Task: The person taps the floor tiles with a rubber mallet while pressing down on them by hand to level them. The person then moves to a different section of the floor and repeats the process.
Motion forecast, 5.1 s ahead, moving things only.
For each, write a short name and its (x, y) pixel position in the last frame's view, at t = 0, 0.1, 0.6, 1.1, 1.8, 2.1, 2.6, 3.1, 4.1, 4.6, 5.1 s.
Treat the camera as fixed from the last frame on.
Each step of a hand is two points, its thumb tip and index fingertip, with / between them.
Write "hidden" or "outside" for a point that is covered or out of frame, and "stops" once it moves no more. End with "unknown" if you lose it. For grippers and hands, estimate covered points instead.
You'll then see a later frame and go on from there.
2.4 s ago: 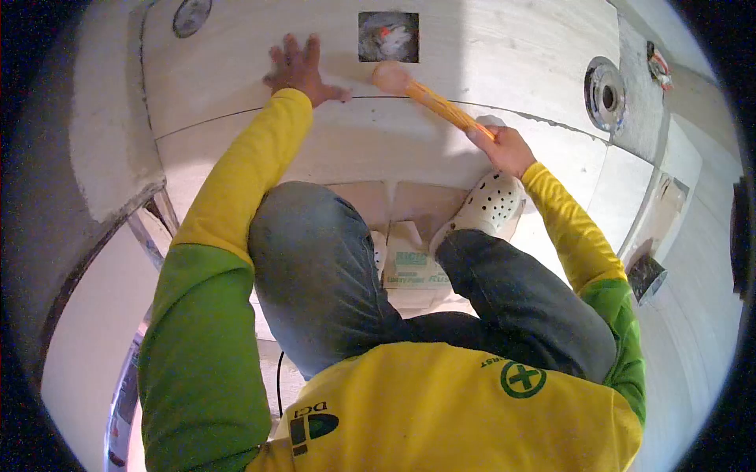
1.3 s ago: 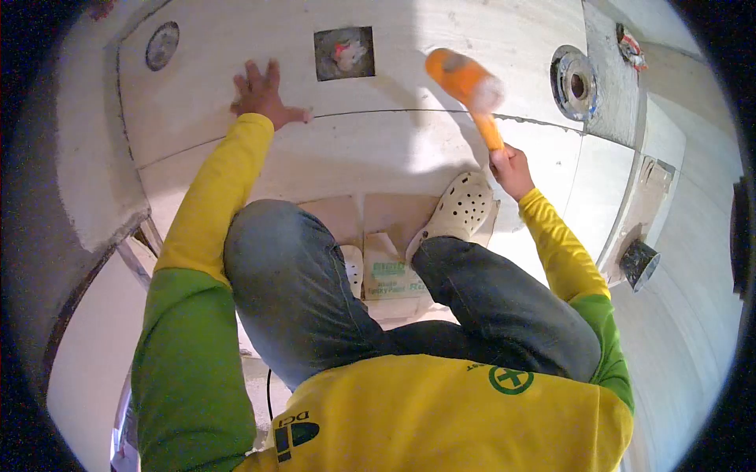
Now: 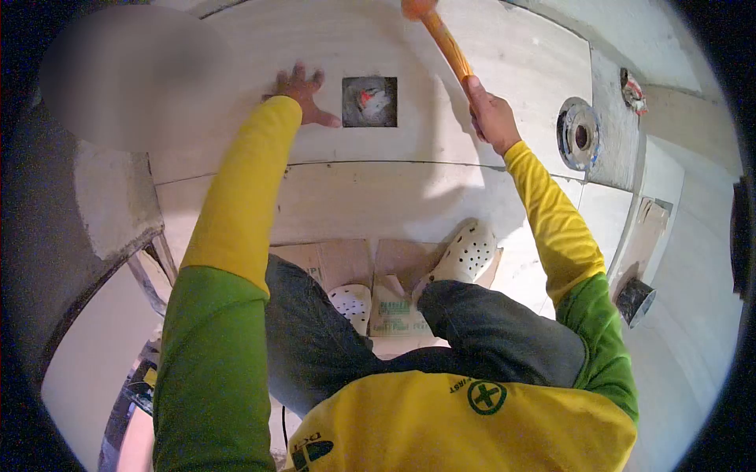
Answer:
orange rubber mallet: (445, 42) (454, 32) (427, 12) (407, 58) (410, 23) (410, 6) (461, 46) (500, 53) (565, 74) (565, 62) (525, 136)
right hand: (468, 80)/(472, 116) (465, 71)/(465, 106) (447, 40)/(451, 72) (433, 93)/(451, 120) (438, 71)/(440, 97) (438, 55)/(437, 88) (470, 76)/(467, 107) (504, 105)/(483, 130) (551, 98)/(529, 119) (565, 80)/(545, 105) (528, 171)/(514, 201)

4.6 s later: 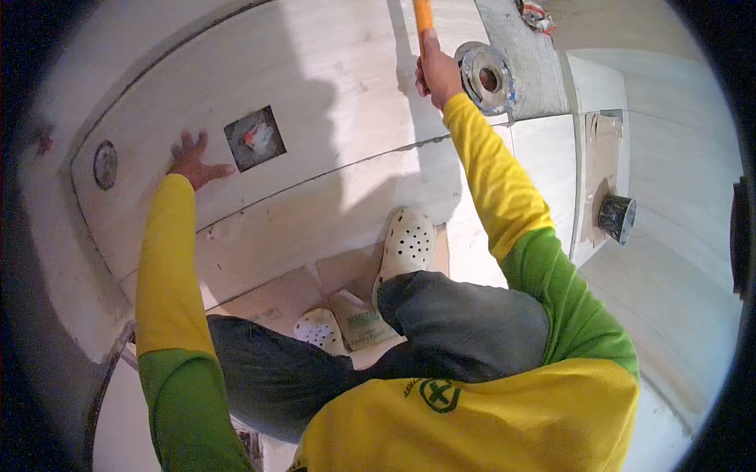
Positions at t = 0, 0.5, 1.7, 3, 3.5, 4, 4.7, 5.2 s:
orange rubber mallet: (423, 12) (413, 106) (468, 142) (393, 102) (395, 100) (386, 97) (419, 89) (392, 103)
right hand: (430, 30)/(421, 65) (429, 139)/(428, 174) (465, 167)/(445, 189) (438, 105)/(486, 106) (412, 80)/(459, 58) (439, 69)/(465, 48) (452, 91)/(490, 75) (407, 85)/(453, 74)

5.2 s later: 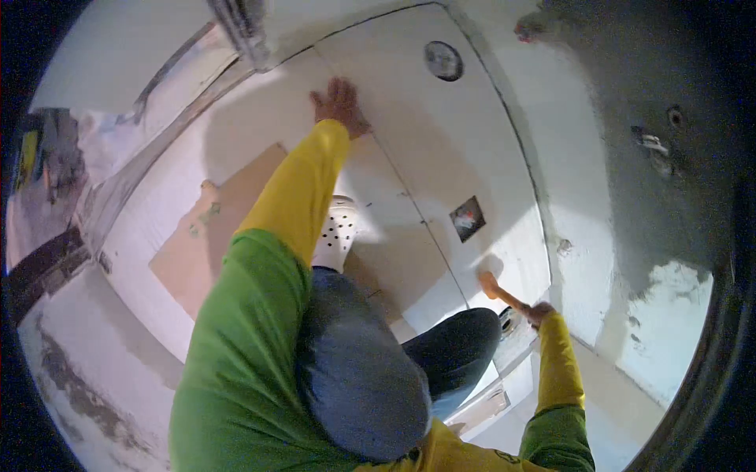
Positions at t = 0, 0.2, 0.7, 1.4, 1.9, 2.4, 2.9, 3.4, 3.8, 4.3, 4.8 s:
orange rubber mallet: (506, 296) (511, 227) (520, 143) (486, 94) (475, 45) (446, 24) (431, 36) (388, 65) (385, 55) (435, 142) (452, 186)
right hand: (521, 302)/(533, 318) (528, 256)/(527, 270) (492, 161)/(476, 172) (479, 115)/(464, 133) (465, 72)/(455, 90) (447, 37)/(436, 57) (423, 64)/(421, 77) (394, 111)/(396, 109) (384, 115)/(389, 116) (424, 186)/(424, 190) (429, 219)/(419, 234)

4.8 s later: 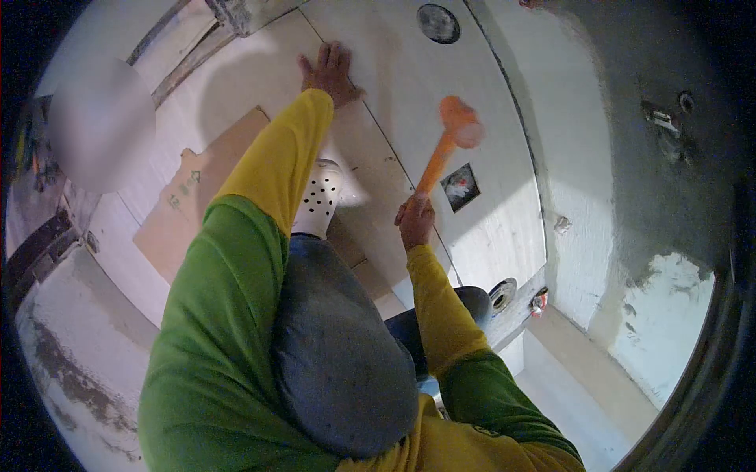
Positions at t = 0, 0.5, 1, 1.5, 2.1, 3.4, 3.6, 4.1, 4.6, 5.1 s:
orange rubber mallet: (443, 151) (431, 155) (398, 125) (430, 166) (420, 170) (459, 192) (437, 181) (423, 211) (438, 205) (443, 195)
right hand: (417, 185)/(406, 200) (420, 198)/(405, 214) (402, 166)/(395, 186) (410, 196)/(400, 214) (406, 205)/(399, 224) (436, 225)/(416, 235) (415, 225)/(405, 240) (396, 246)/(399, 256) (399, 241)/(401, 249) (410, 236)/(409, 247)

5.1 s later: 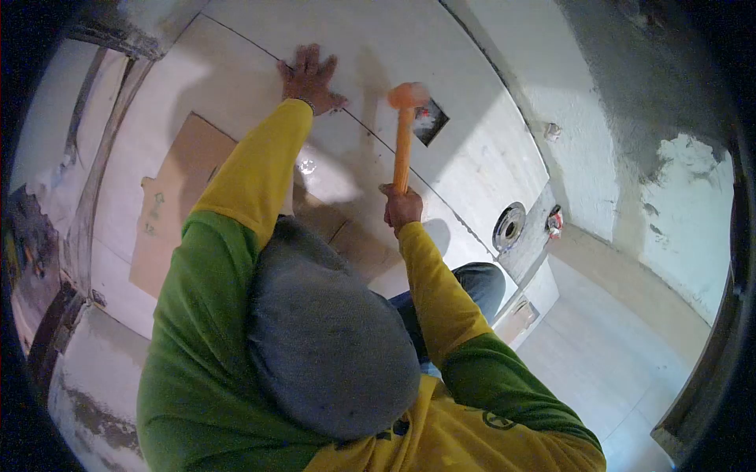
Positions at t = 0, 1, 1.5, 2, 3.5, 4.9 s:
orange rubber mallet: (404, 130) (428, 133) (431, 88) (439, 90) outside (442, 6)
right hand: (382, 183)/(386, 195) (388, 171)/(392, 180) (397, 141)/(400, 150) (412, 126)/(413, 135) (391, 38)/(392, 45) (413, 43)/(410, 46)

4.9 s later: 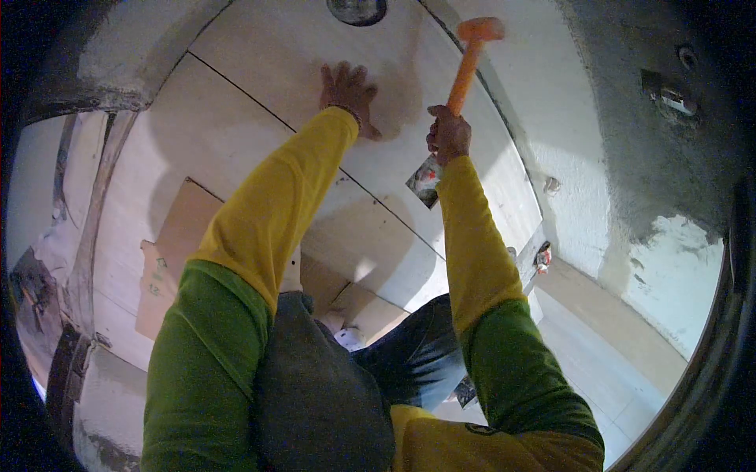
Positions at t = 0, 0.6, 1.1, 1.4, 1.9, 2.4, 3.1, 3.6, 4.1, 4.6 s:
orange rubber mallet: (467, 66) (424, 26) (396, 13) outside outside outside (308, 58) (426, 121) (445, 171) (435, 209)
right hand: (429, 108)/(425, 110) (394, 68)/(396, 74) (369, 53)/(376, 61) (360, 29)/(370, 38) outside/(359, 7) (329, 17)/(340, 24) (315, 117)/(328, 120) (388, 171)/(391, 179) (422, 214)/(422, 221) (428, 260)/(433, 258)

